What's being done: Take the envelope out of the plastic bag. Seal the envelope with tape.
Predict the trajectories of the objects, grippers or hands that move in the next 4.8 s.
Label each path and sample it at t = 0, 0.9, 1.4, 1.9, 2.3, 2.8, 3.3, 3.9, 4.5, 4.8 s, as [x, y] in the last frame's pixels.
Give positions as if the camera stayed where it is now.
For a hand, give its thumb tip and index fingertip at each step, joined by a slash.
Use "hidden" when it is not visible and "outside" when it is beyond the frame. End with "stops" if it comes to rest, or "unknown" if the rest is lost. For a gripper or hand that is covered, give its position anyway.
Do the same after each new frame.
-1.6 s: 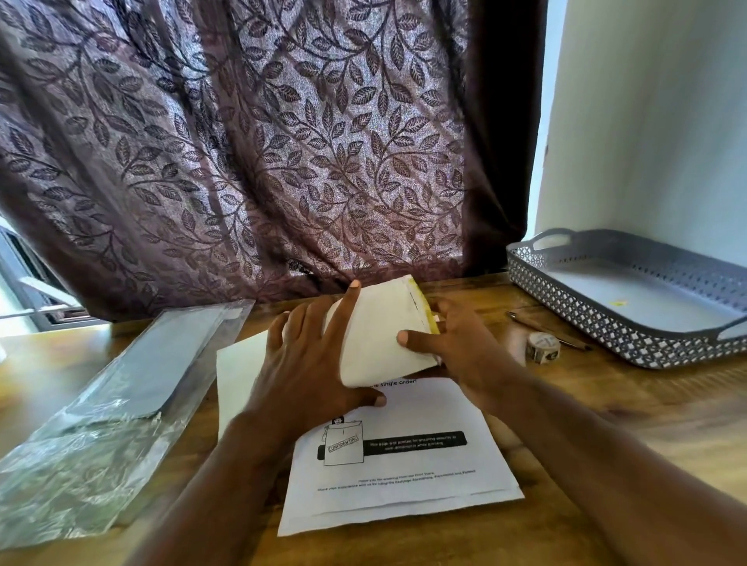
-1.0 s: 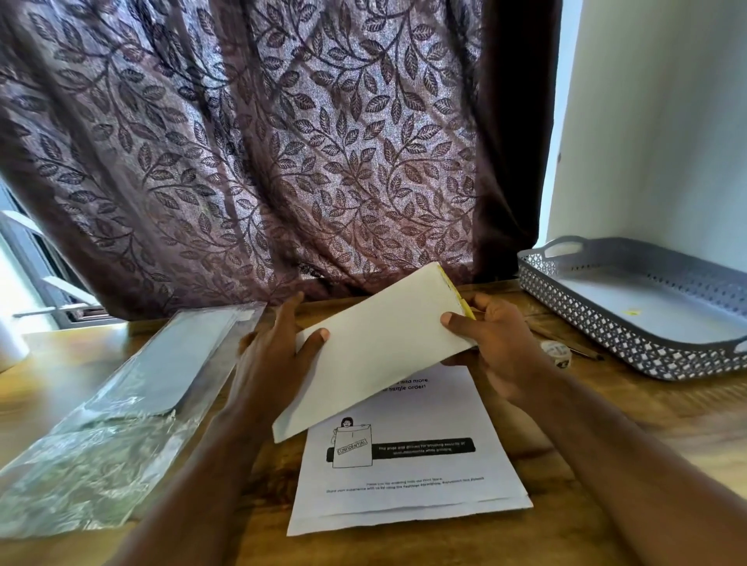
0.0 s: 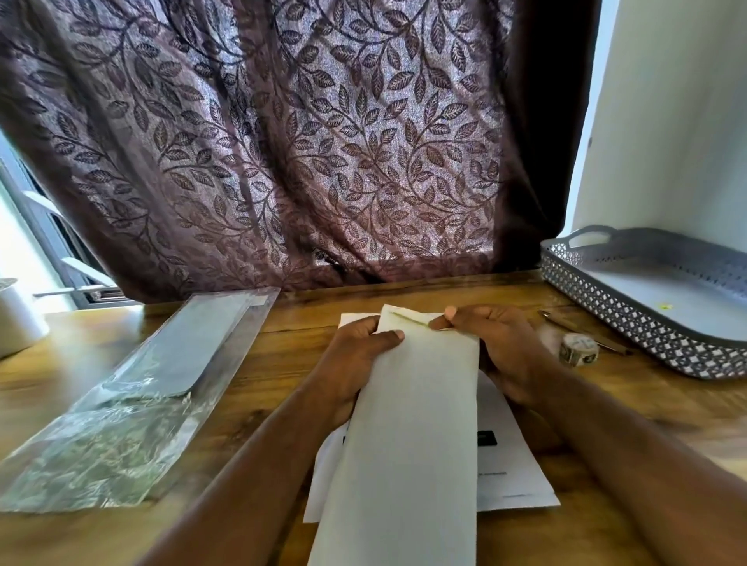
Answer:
white envelope: [409, 449] [406, 458] [417, 459] [417, 451] [398, 454] [419, 381] [415, 313] [439, 386] [454, 420] [457, 433]
left hand: [399, 330]/[413, 333] [405, 348]/[408, 338] [419, 344]/[419, 344] [412, 355]/[410, 332] [380, 338]/[401, 330] [396, 336]/[404, 342] [427, 337]/[423, 362] [390, 341]/[370, 315] [419, 355]/[406, 325] [421, 355]/[420, 333]
right hand: [449, 309]/[433, 327] [425, 336]/[421, 342] [414, 354]/[423, 352] [414, 343]/[416, 355] [433, 355]/[426, 358] [511, 264]/[467, 281] [458, 291]/[439, 288] [452, 338]/[457, 351] [499, 324]/[491, 326] [600, 338]/[588, 327]

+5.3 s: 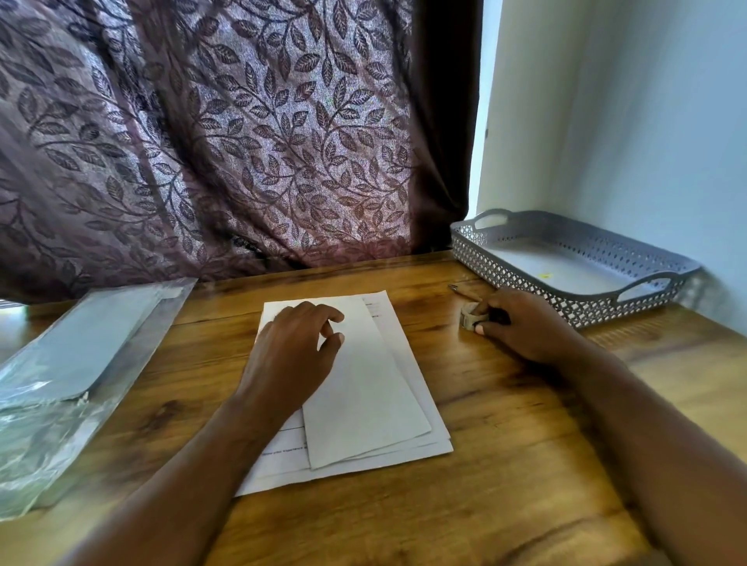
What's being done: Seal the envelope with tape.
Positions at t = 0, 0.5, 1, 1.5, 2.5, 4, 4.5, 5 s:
white envelope: [354, 377] [354, 377] [354, 377] [354, 377] [354, 377] [370, 381] [367, 442] [363, 442]
small tape roll: [473, 317] [399, 317] [394, 324] [403, 325] [457, 323] stops
small stamp sticker: hidden hidden hidden [388, 333] [358, 323] [380, 328] [388, 317] [364, 328]
left hand: [341, 333]/[342, 314] [376, 330]/[375, 309] [381, 331]/[377, 320] [376, 331]/[374, 326] [343, 316]/[347, 323] [316, 310]/[321, 304] [324, 341]/[322, 332] [357, 358]/[347, 340]
right hand: [479, 325]/[475, 309] [399, 333]/[401, 323] [389, 347]/[391, 295] [388, 348]/[394, 319] [419, 299]/[425, 297] [382, 324]/[384, 329] [394, 305]/[391, 326] [364, 324]/[376, 336]

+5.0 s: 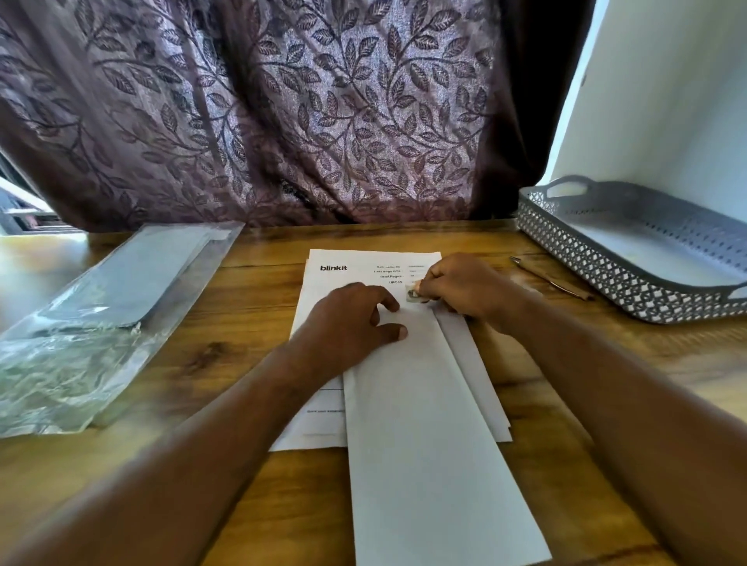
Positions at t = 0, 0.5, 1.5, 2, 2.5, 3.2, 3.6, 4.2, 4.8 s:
white envelope: [420, 420] [420, 425] [421, 421] [420, 420] [420, 423] [419, 423] [409, 422] stops
small stamp sticker: [416, 293] [410, 304] [407, 309] [418, 309] stops
left hand: [406, 325]/[396, 303] [407, 323]/[393, 300] [409, 314]/[404, 298] [410, 316]/[416, 289] [403, 323]/[418, 299] [402, 330]/[402, 304] [403, 332]/[419, 307] [402, 336]/[412, 311] [365, 316]/[347, 306]
right hand: [417, 289]/[427, 304] [404, 300]/[423, 305] [401, 305]/[428, 299] [414, 302]/[429, 296] [420, 308]/[428, 297] [411, 295]/[432, 290] [420, 295]/[431, 292] [416, 309]/[428, 291] [414, 316]/[424, 296]

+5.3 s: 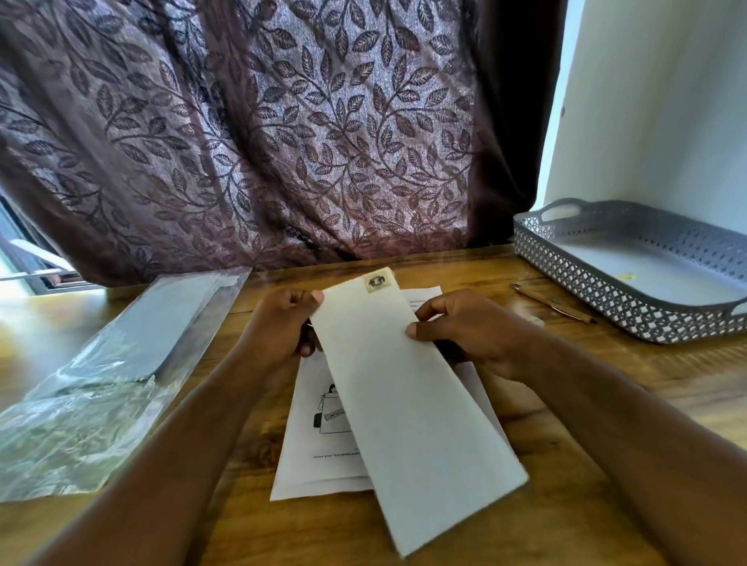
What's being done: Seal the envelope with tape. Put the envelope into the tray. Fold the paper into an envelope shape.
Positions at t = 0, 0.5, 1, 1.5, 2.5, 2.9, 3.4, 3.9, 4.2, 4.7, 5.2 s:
white envelope: [403, 397] [422, 338] [381, 305] [596, 257] [626, 263] [616, 266] stops
small stamp sticker: [377, 281] [407, 247] [348, 238] [533, 200] [571, 229] [571, 241] stops
printed blinkit paper sheet: [324, 403] [324, 403] [324, 403] [324, 403] [324, 403] [324, 403] [324, 403] [324, 403] [324, 403] [382, 370] [382, 376]
left hand: [319, 291]/[325, 320] [389, 319]/[400, 313] [353, 299]/[359, 288] [519, 356]/[527, 350] [724, 461]/[705, 432] [713, 462]/[706, 440] [723, 472]/[711, 450] [640, 388]/[656, 391] [434, 315]/[450, 323] [326, 324]/[309, 302] [323, 311]/[304, 294]
right hand: [406, 329]/[408, 329] [431, 294]/[429, 304] [443, 326]/[437, 325] [681, 277]/[671, 282] [702, 271]/[699, 275] [651, 251]/[656, 267] [583, 273]/[571, 240] [546, 273]/[536, 261] [470, 320]/[456, 307] [421, 316]/[421, 302] [409, 330]/[423, 311]

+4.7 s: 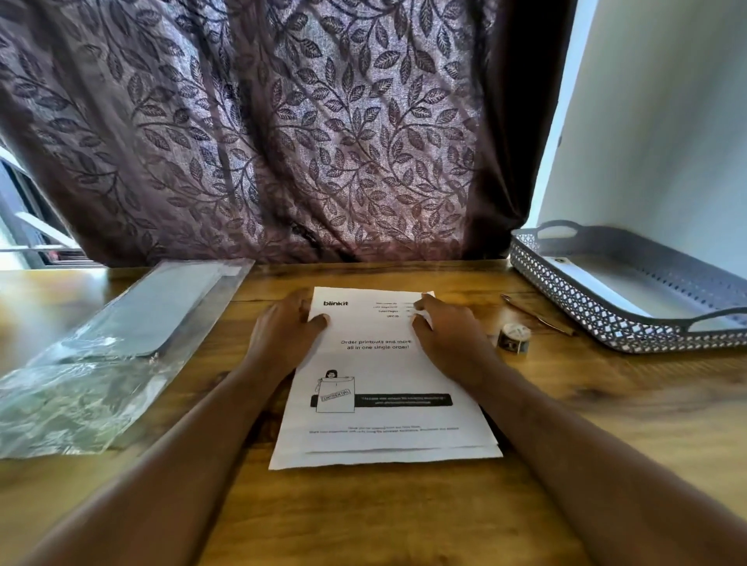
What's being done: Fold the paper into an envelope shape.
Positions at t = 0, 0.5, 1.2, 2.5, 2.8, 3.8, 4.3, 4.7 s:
printed blinkit paper sheet: [377, 364] [376, 370] [376, 369] [373, 356] [371, 361] [376, 376] [383, 383] [387, 388]
left hand: [327, 316]/[311, 295] [324, 305]/[307, 287] [319, 305]/[310, 290] [309, 289]/[316, 281] [312, 289]/[318, 284] [328, 309]/[331, 304] [353, 309]/[358, 307] [354, 315]/[358, 313]
right hand: [417, 315]/[417, 304] [404, 328]/[418, 313] [406, 328]/[420, 313] [439, 305]/[444, 277] [441, 298]/[430, 290] [423, 302]/[423, 292] [389, 303]/[382, 301] [386, 304]/[386, 315]

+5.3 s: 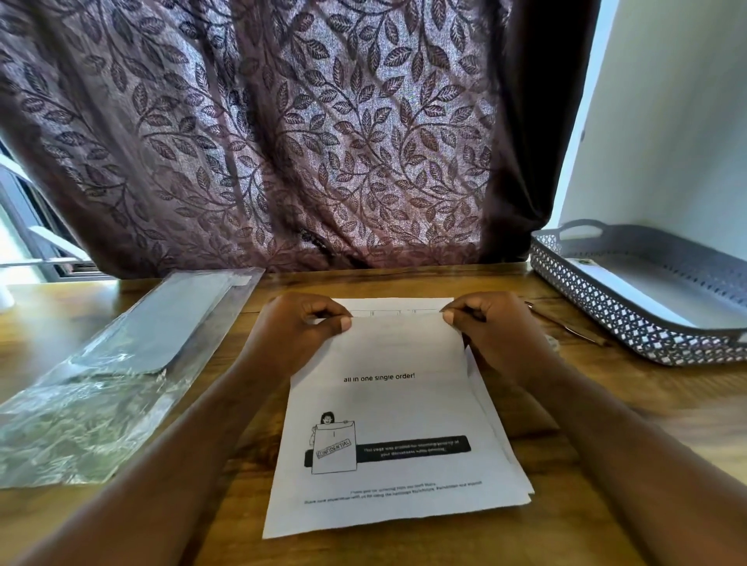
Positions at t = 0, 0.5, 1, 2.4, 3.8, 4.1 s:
printed blinkit paper sheet: [385, 399] [362, 403] [371, 394] [389, 349] [394, 383] [396, 379]
left hand: [348, 321]/[351, 319] [395, 321]/[398, 317] [361, 310]/[365, 315] [315, 313]/[324, 294] [364, 330]/[369, 323] [351, 327]/[356, 322]
right hand: [448, 312]/[440, 314] [415, 316]/[416, 315] [441, 307]/[439, 311] [459, 307]/[450, 298] [404, 321]/[403, 329] [430, 313]/[427, 324]

